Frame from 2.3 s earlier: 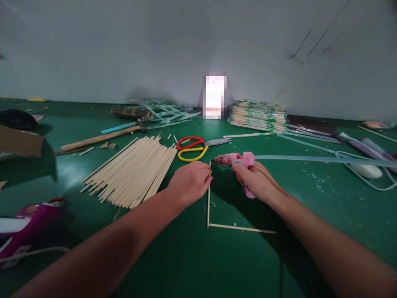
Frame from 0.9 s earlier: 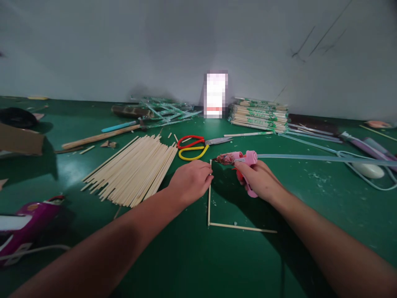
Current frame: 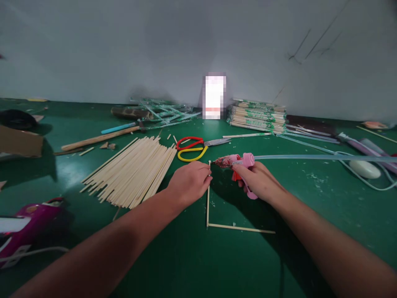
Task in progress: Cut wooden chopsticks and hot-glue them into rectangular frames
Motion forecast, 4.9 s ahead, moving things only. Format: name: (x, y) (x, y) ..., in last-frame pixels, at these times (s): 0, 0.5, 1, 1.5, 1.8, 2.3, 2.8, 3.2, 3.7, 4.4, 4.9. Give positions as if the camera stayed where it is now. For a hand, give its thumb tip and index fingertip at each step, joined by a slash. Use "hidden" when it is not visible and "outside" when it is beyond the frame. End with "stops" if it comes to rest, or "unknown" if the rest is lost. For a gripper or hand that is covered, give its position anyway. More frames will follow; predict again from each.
pink hot glue gun: (241, 162) (298, 156) (326, 187) (330, 189) stops
cut wooden chopstick: hidden (237, 166) (237, 166) (231, 163) (230, 157) (227, 165) (228, 164) (231, 163) (230, 164) (231, 166) (228, 169)
right hand: (233, 165)/(235, 180) (287, 160)/(280, 169) (315, 183)/(339, 201) (235, 161)/(235, 165) (233, 158)/(230, 158) (229, 166)/(224, 165) (232, 164)/(226, 164) (234, 163)/(228, 163) (232, 164)/(226, 164) (236, 166)/(226, 162) (232, 171)/(223, 164)

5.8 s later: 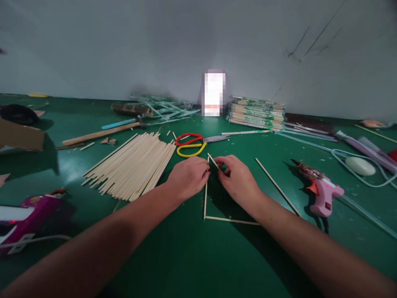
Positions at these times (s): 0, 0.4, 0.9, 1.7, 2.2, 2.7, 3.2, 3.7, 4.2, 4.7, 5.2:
cut wooden chopstick: (219, 169) (221, 170) (230, 165) (228, 158) (227, 158) (227, 158) (226, 158) (226, 158) (225, 159) stops
right hand: (222, 171)/(212, 162) (225, 172)/(214, 165) (234, 167)/(224, 161) (233, 157)/(224, 157) (233, 157)/(223, 158) (233, 157)/(222, 158) (232, 158)/(222, 158) (230, 158)/(222, 158) (227, 158)/(226, 160) (226, 158)/(224, 159) (224, 157)/(222, 160)

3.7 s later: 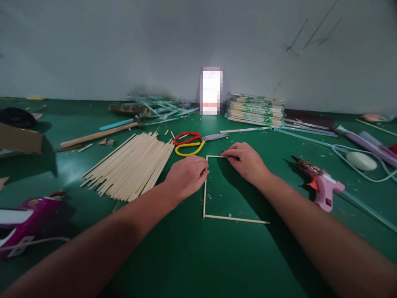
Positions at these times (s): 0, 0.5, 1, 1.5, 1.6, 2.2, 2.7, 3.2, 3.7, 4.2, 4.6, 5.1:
right hand: (229, 156)/(221, 156) (226, 156)/(225, 158) (224, 156)/(223, 157) (223, 155)/(221, 159) (222, 156)/(221, 157) (223, 153)/(221, 158) (223, 153)/(222, 158) (223, 157)/(223, 155) (226, 155)/(224, 158) (224, 156)/(222, 158) (223, 155)/(220, 158) (230, 144)/(224, 146)

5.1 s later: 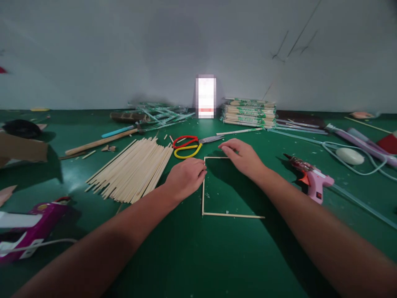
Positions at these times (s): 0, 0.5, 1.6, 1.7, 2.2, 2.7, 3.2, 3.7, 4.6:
pink hot glue gun: (314, 175) (314, 175) (314, 175) (314, 175) (314, 175) (314, 175) (314, 175) (314, 176) (313, 151)
cut wooden chopstick: hidden (269, 178) (263, 192) (263, 192) (257, 187) stops
left hand: (205, 171)/(207, 169) (206, 171)/(206, 170) (206, 172)/(207, 169) (206, 172)/(207, 169) (207, 172)/(207, 169) (207, 172)/(207, 169) (207, 172)/(207, 169) (207, 169)/(207, 164) (249, 194)/(245, 191)
right hand: (224, 146)/(220, 147) (273, 158)/(280, 164) (262, 188)/(255, 178) (261, 187)/(253, 178) (257, 181)/(251, 173) (257, 182)/(251, 174) (257, 181)/(253, 171) (300, 186)/(322, 203) (311, 160)/(305, 160)

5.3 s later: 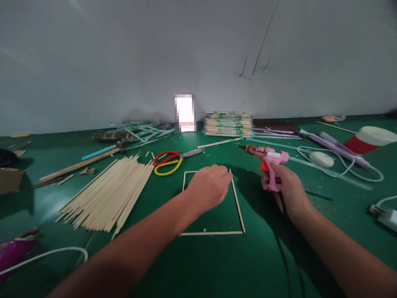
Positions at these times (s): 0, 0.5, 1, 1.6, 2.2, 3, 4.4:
pink hot glue gun: (272, 158) (264, 163) (261, 168) (263, 169) (265, 169) (262, 170) (262, 171)
cut wooden chopstick: (192, 171) (192, 171) (192, 171) (222, 168) (222, 168) (218, 169) (219, 169)
left hand: (227, 184)/(227, 182) (222, 171)/(218, 172) stops
right hand: (268, 163)/(266, 170) (260, 169)/(257, 176) (255, 168)/(250, 179) (254, 171)/(252, 182) (255, 171)/(257, 187) (253, 172)/(256, 189) (252, 173)/(255, 189)

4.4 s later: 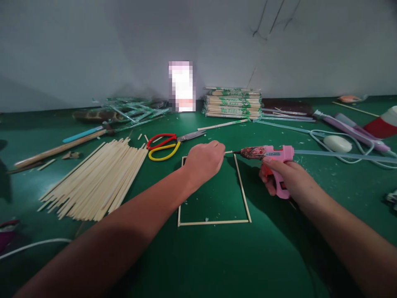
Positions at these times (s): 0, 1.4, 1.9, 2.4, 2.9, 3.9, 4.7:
pink hot glue gun: (274, 156) (272, 155) (273, 156) (274, 157) (272, 154) (286, 166) (286, 167)
right hand: (262, 158)/(263, 176) (261, 158)/(262, 175) (260, 158)/(263, 176) (261, 160)/(264, 178) (261, 157)/(262, 174) (280, 162)/(298, 181) (241, 175)/(243, 176)

